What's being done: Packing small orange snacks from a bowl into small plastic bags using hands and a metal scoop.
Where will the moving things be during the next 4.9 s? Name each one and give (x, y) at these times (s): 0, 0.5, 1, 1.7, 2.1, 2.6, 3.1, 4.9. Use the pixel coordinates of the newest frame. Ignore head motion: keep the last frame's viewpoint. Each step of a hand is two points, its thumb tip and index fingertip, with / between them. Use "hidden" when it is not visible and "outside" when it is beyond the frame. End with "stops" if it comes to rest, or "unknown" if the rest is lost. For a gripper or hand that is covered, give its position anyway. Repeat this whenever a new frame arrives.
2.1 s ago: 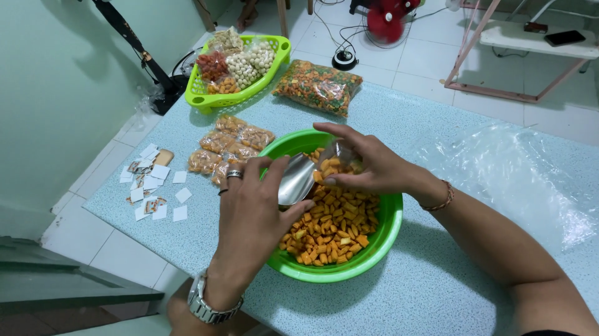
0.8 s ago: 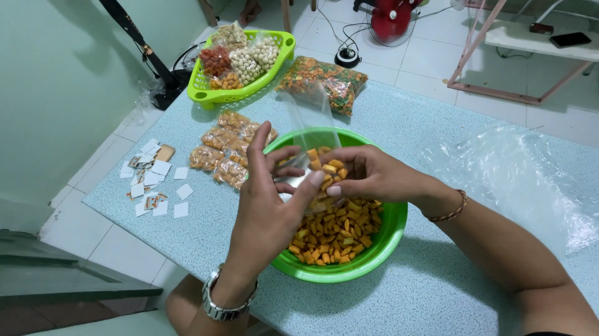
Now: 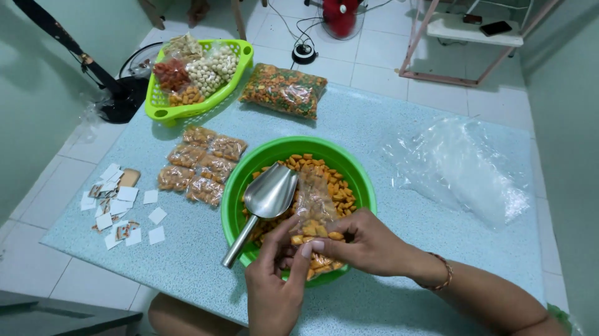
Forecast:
left hand: (308, 247)/(298, 216) (310, 248)/(312, 239) (314, 241)/(315, 229) (313, 235)/(297, 229) (308, 241)/(307, 216) (310, 243)/(295, 204) (314, 251)/(277, 198) outside
right hand: (312, 247)/(328, 261) (316, 242)/(310, 245) (327, 244)/(310, 230) (328, 242)/(319, 205) (329, 245)/(323, 211) (328, 246)/(317, 192) (331, 260)/(342, 177) (334, 247)/(334, 181)

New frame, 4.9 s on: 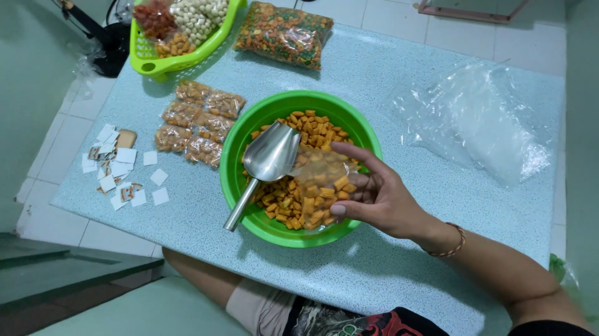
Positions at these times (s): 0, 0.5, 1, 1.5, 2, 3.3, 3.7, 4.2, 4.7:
small clear bag of orange snacks: (323, 189) (322, 190) (326, 190) (323, 208) (326, 204) (326, 213) (321, 206) (321, 217) (318, 209)
right hand: (334, 213)/(335, 143) (335, 211)/(330, 148) (335, 213)/(335, 142) (336, 228)/(329, 182) (335, 228)/(325, 190) (337, 213)/(329, 187) (333, 220)/(326, 158) (352, 203)/(333, 205) (337, 227)/(323, 176)

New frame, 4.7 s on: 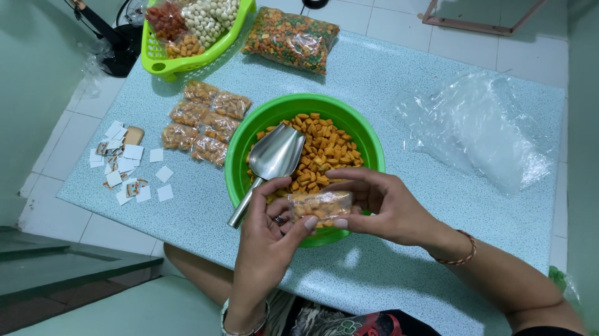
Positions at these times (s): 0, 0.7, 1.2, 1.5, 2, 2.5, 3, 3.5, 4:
small clear bag of orange snacks: (320, 207) (295, 225) (159, 142) (198, 80) (207, 73) (205, 71) (214, 70) stops
left hand: (314, 218)/(291, 181) (275, 242)/(275, 217) (144, 151)/(124, 145) (185, 70)/(179, 68) (189, 72)/(185, 65) (187, 71)/(182, 66) (215, 80)/(215, 74) (211, 87)/(196, 77) (227, 72)/(197, 66)
right hand: (338, 225)/(326, 175) (338, 243)/(317, 219) (366, 167)/(361, 153) (399, 113)/(394, 108) (385, 121)/(378, 116) (379, 122)/(371, 117) (377, 122)/(369, 119) stops

